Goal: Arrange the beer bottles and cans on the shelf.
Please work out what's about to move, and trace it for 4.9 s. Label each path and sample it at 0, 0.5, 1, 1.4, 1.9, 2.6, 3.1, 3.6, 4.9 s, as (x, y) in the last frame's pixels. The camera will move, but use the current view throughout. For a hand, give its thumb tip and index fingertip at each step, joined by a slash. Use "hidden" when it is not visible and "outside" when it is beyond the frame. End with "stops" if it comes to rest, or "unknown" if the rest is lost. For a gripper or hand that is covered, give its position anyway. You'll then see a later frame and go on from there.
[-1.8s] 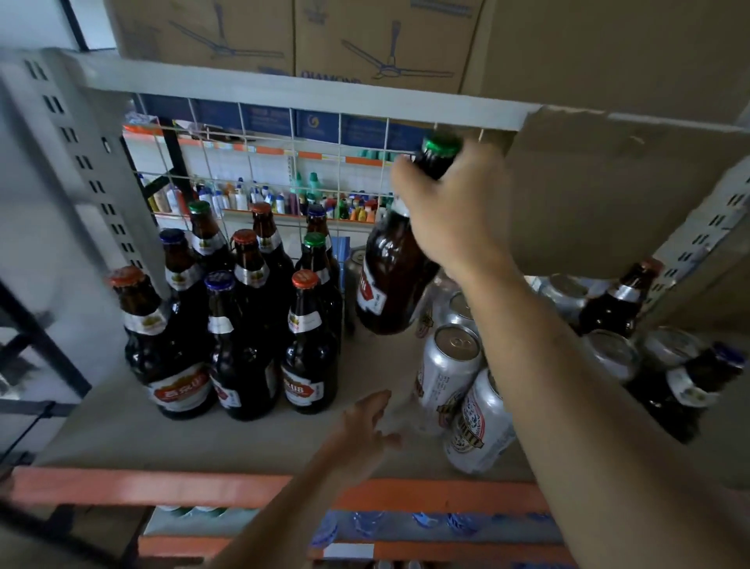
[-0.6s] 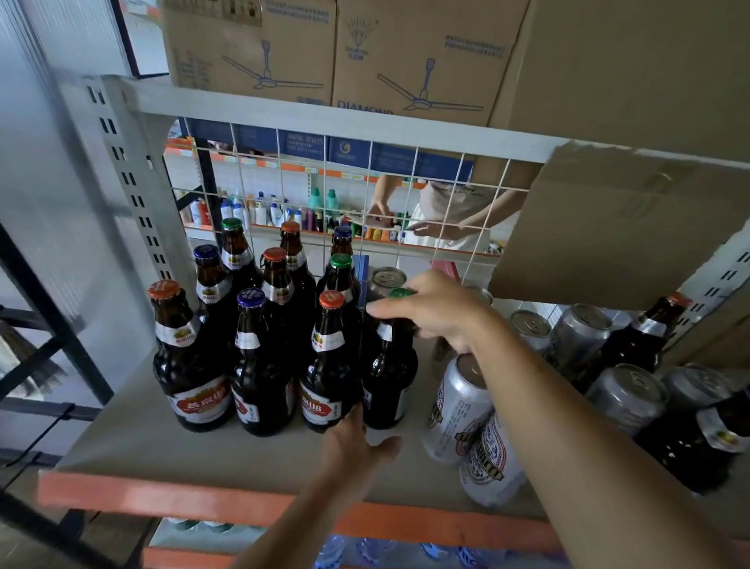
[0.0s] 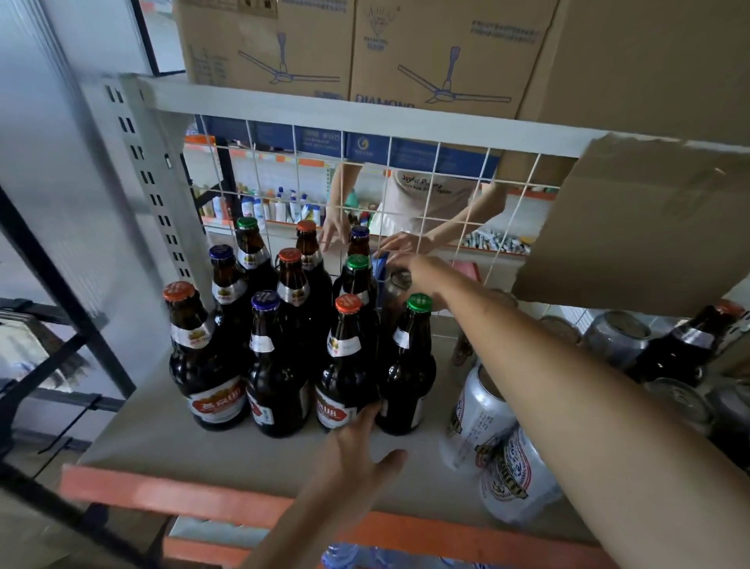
brown beer bottle with green cap: (407, 370) (407, 370) (407, 370) (413, 377) (418, 368) (417, 322) (411, 310) (410, 310) (406, 303)
silver beer can: (396, 293) (425, 285) (614, 249) (657, 365) (599, 399) (578, 388) (581, 385) (577, 388) (575, 389)
silver beer can: (477, 419) (477, 419) (477, 419) (477, 419) (477, 419) (477, 419) (477, 419) (477, 419) (442, 387)
left hand: (408, 453)/(391, 399) (428, 371)/(404, 308) (444, 320)/(403, 265) (433, 319)/(413, 315) (436, 305)/(419, 306) (427, 265)/(412, 269) (425, 252)/(404, 257) (424, 253)/(404, 256) (477, 396)/(452, 347)
right hand: (403, 291)/(389, 265) (414, 282)/(421, 241) (594, 203)/(632, 138) (625, 322)/(656, 265) (559, 390)/(579, 340) (536, 396)/(545, 352) (537, 391)/(548, 353) (537, 389)/(548, 354) (543, 372)/(550, 341)

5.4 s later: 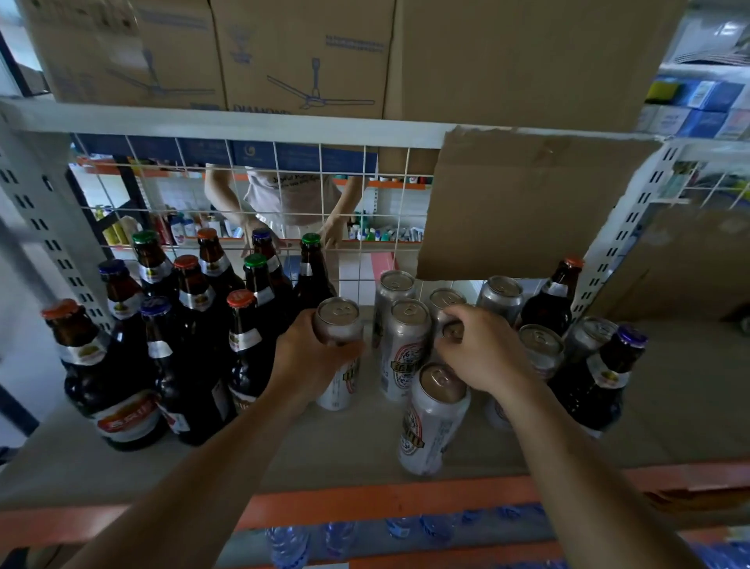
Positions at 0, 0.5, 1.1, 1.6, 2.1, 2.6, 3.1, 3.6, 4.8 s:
brown beer bottle with blue cap: (593, 385) (593, 385) (583, 404) (478, 334) (338, 240) (314, 318) (315, 334) (313, 332) (315, 324)
silver beer can: (337, 352) (354, 377) (384, 384) stops
left hand: (362, 342)/(334, 315) (377, 376)/(352, 336) (410, 390)/(387, 346) (399, 406)/(392, 346) (337, 419)/(318, 378) (309, 427)/(305, 422) (325, 420)/(320, 424) (335, 407)/(333, 400) (346, 392)/(340, 381)
right hand: (436, 333)/(439, 307) (581, 304)/(627, 275) (604, 326)/(612, 339) unknown

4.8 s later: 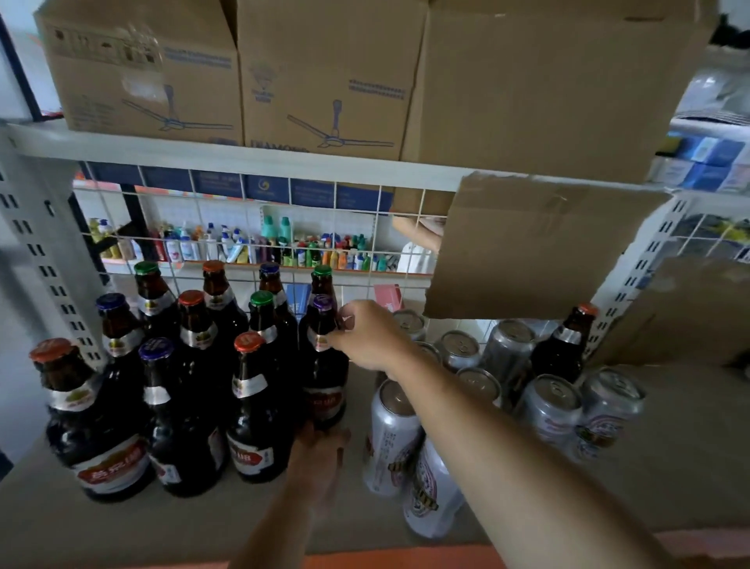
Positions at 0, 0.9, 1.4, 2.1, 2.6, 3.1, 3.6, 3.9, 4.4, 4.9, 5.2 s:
brown beer bottle with blue cap: (322, 366) (320, 322) stops
brown beer bottle with orange cap: (560, 350) (560, 350) (554, 359) (551, 338) (474, 329) (343, 314) (323, 396) (323, 418) (316, 412) (320, 406) (317, 398)
left hand: (351, 440)/(345, 427) (392, 322)/(387, 308) (446, 325)/(436, 313) (392, 342)/(381, 321) (386, 349)/(370, 314) (351, 387)/(329, 345) (339, 459)/(316, 456) (332, 456)/(313, 461) (331, 458)/(322, 459) (341, 455)/(330, 486) (392, 423)/(386, 419)
right hand: (327, 334)/(335, 333) (514, 315)/(521, 293) (552, 317)/(594, 284) (554, 298)/(574, 294) unknown

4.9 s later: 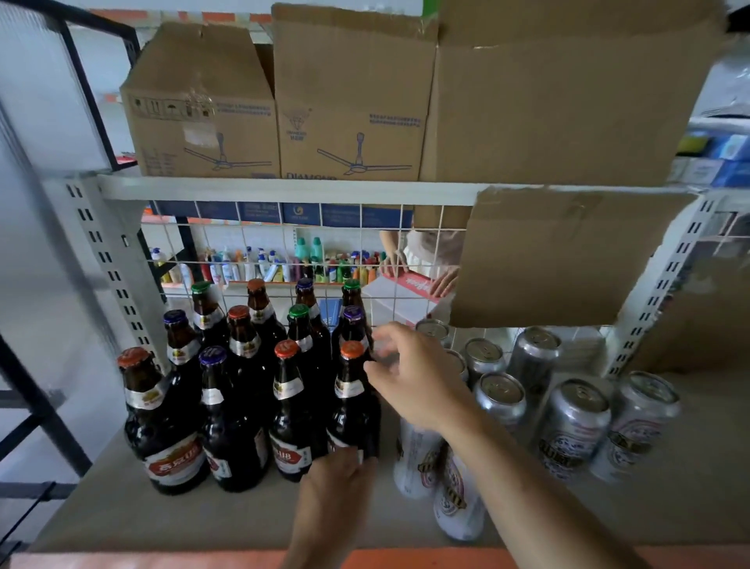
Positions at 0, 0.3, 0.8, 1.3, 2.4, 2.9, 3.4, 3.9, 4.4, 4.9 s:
silver beer can: (418, 455) (418, 455) (424, 439) (414, 452) (409, 448) (410, 444) (408, 448) stops
silver beer can: (461, 495) (461, 495) (467, 480) (469, 476) stops
silver beer can: (432, 334) (432, 334) (432, 334) (432, 334) (411, 348) (391, 344) (400, 329) stops
silver beer can: (443, 378) (443, 378) (443, 378) (443, 378) (443, 378) (443, 378) (443, 378) (434, 379) (403, 364) (401, 362)
left hand: (373, 452)/(364, 481) (419, 421)/(413, 418) (452, 429)/(435, 385) (440, 451)/(426, 415) (436, 443)/(417, 403) (438, 442)/(414, 400) (435, 440)/(418, 408) (445, 446)/(421, 414) (436, 439)/(410, 412) (437, 445)/(416, 408)
right hand: (366, 358)/(370, 325) (441, 364)/(439, 347) (453, 435)/(460, 402) (445, 449)/(472, 409) (400, 337)/(405, 323) (378, 330)/(385, 316) (403, 348)/(425, 339) (430, 385)/(430, 363) (395, 376)/(394, 337) (387, 364)/(394, 313)

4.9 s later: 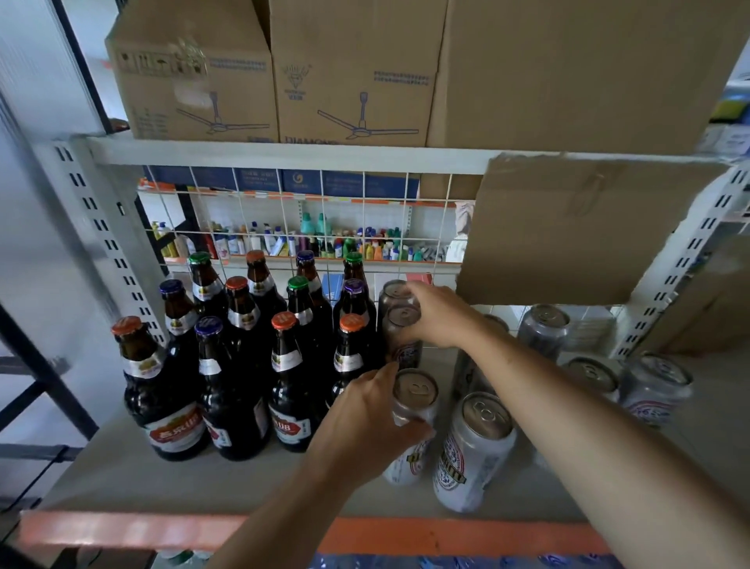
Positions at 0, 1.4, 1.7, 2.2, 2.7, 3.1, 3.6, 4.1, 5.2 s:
silver beer can: (410, 425) (414, 395) (410, 393) (411, 389) (411, 390) (410, 390) (407, 380) stops
silver beer can: (472, 452) (472, 452) (472, 452) (472, 452) (472, 452) (472, 452) (472, 452) (476, 453) (456, 428)
silver beer can: (475, 358) (475, 358) (475, 358) (475, 358) (475, 358) (475, 358) (475, 358) (477, 345) (443, 326)
left hand: (436, 420)/(416, 383) (445, 390)/(427, 355) (437, 381)/(415, 357) (428, 363)/(407, 344) (424, 371)/(411, 363) (423, 373)/(419, 348) (467, 451)/(477, 374) (508, 463)/(492, 404) (486, 433)/(470, 384)
right hand: (387, 338)/(397, 287) (464, 451)/(465, 402) (463, 454)/(466, 398) (502, 395)/(509, 372) (506, 384)/(516, 370) (496, 382)/(514, 360) (482, 333)/(498, 309) (457, 338)/(479, 336) (419, 306)/(437, 293)

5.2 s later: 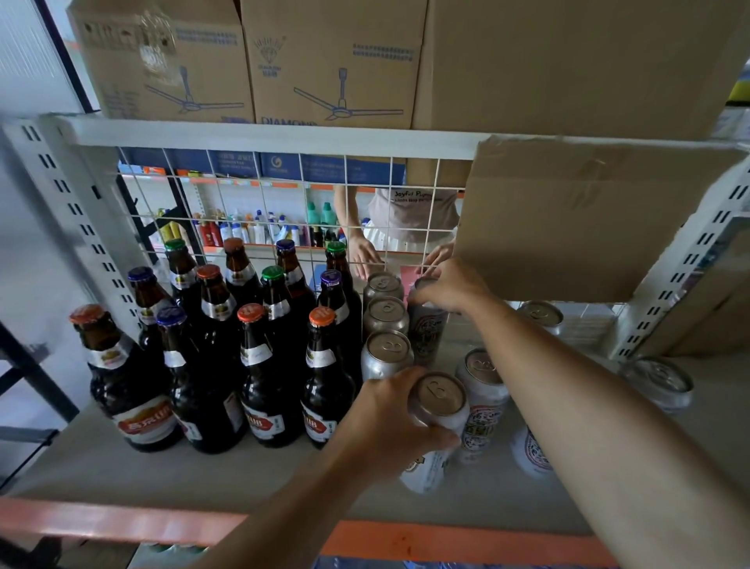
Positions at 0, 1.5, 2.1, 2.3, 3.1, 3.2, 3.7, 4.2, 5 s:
silver beer can: (480, 399) (482, 400) (436, 336) stops
silver beer can: (431, 431) (430, 430) (428, 432) (428, 432) (428, 432) (428, 432) (437, 431) (455, 385) (433, 385)
silver beer can: (427, 321) (416, 304) stops
left hand: (459, 438)/(446, 385) (431, 483)/(412, 416) (398, 474)/(376, 418) (397, 473)/(375, 415) (393, 437)/(385, 385) (385, 445)/(380, 413) (383, 434)/(374, 434) (391, 431)/(389, 432) (399, 426)/(396, 426)
right hand: (404, 300)/(426, 286) (472, 387)/(476, 345) (421, 339)/(437, 300) (411, 336)/(430, 302) (474, 397)/(473, 349) (460, 439)/(459, 384) (420, 459)/(432, 414) (430, 407)/(458, 371) (446, 409)/(452, 335)

